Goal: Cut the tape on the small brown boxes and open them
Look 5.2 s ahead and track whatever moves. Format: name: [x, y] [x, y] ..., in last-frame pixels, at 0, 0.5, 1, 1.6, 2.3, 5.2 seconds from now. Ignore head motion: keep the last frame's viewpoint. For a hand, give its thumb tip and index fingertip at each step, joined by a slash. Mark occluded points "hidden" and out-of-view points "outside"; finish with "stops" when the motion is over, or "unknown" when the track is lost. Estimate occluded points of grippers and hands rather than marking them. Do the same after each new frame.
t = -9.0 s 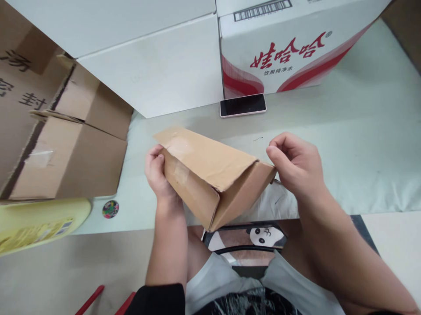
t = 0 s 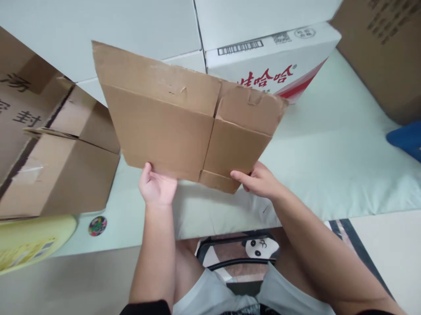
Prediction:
small brown cardboard box: [187, 123] outside [343, 51] [340, 73] stops
small brown cardboard box: [58, 177] [58, 177] [58, 177] [58, 177] [65, 187] [151, 132]
small brown cardboard box: [82, 118] [82, 118] [82, 118] [82, 118] [82, 118] [187, 187]
left hand: [149, 161]/[155, 161] [161, 167]/[164, 169] [160, 165]/[165, 167] [138, 180]/[135, 188] [133, 180]/[127, 193] [124, 166]/[135, 172]
right hand: [228, 177]/[237, 181] outside [323, 90]/[331, 79] [206, 130]/[199, 126] [65, 182]/[32, 190] [175, 224]/[132, 201]

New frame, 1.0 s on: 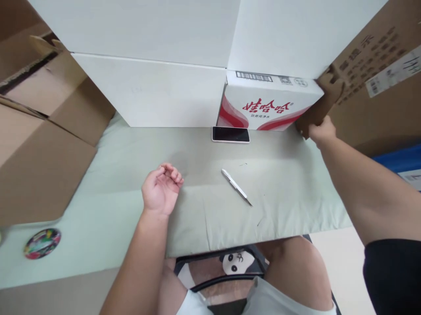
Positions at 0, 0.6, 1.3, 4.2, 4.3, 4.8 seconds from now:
small brown cardboard box: [321, 103] [325, 120] stops
small brown cardboard box: [38, 166] [38, 166] [10, 180] [156, 130] stops
small brown cardboard box: [62, 96] [62, 96] [62, 96] [213, 195] [225, 204] [243, 187]
left hand: [163, 168]/[167, 171] [129, 183]/[127, 193] [122, 182]/[114, 199] [125, 165]/[135, 173] [135, 166]/[149, 169] [188, 190]/[198, 155]
right hand: [304, 127]/[309, 120] [222, 141]/[214, 136] [16, 177]/outside [213, 238]/[185, 209] [203, 250]/[170, 235] [286, 178]/[280, 168]

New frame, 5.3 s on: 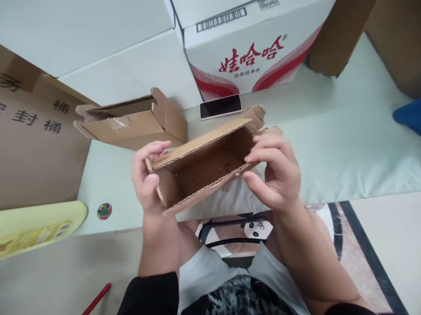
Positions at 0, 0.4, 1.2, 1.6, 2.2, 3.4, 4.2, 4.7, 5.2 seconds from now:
small brown cardboard box: [207, 164] [206, 161] [213, 184] [215, 187] [226, 179] [230, 183] [230, 184] [229, 184] [227, 184]
left hand: [152, 175]/[156, 149] [147, 169]/[158, 158] [158, 177]/[170, 155] [158, 175]/[171, 152] [167, 160]/[179, 145] [171, 156]/[187, 157] [176, 159]/[188, 160] stops
right hand: [247, 170]/[247, 163] [264, 168]/[265, 143] [257, 182]/[237, 174] [265, 190]/[256, 196] [270, 172]/[252, 150] [267, 175]/[250, 167] [268, 174]/[252, 169] [270, 173]/[251, 161] [259, 172]/[257, 141]

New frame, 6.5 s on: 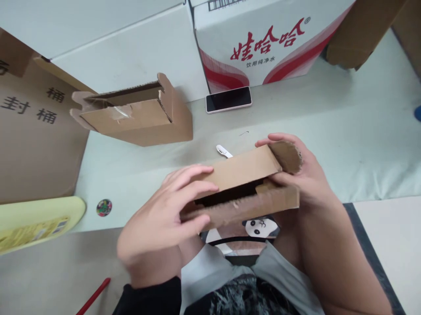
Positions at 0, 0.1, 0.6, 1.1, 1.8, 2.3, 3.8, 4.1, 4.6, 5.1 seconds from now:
small brown cardboard box: [240, 186] [237, 185] [240, 178] [234, 172] [229, 163] [230, 161] [232, 160] [233, 160] stops
left hand: [206, 217]/[218, 193] [200, 205]/[211, 185] [213, 223]/[215, 182] [201, 211]/[207, 171] [200, 207]/[195, 161] [205, 207]/[200, 160] [207, 209]/[201, 160] stops
right hand: [262, 173]/[265, 141] [267, 170]/[265, 142] [269, 156]/[262, 151] [270, 152]/[261, 140] [273, 148]/[268, 140] [273, 149]/[268, 146] unknown

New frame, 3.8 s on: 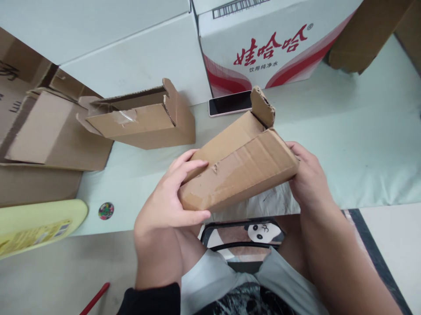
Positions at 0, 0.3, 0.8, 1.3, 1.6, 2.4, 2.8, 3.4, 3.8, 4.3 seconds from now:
small brown cardboard box: [237, 164] [238, 164] [239, 163] [240, 163] [240, 163] [238, 163] [235, 140] [217, 118] [220, 119] [213, 160]
left hand: [211, 214]/[205, 164] [212, 215]/[205, 163] [211, 216]/[206, 164] [212, 216]/[207, 163] [212, 216]/[208, 164] [210, 214]/[204, 167] [180, 184]/[183, 148] [171, 149]/[190, 145] [176, 148]/[194, 148] [201, 170]/[198, 168]

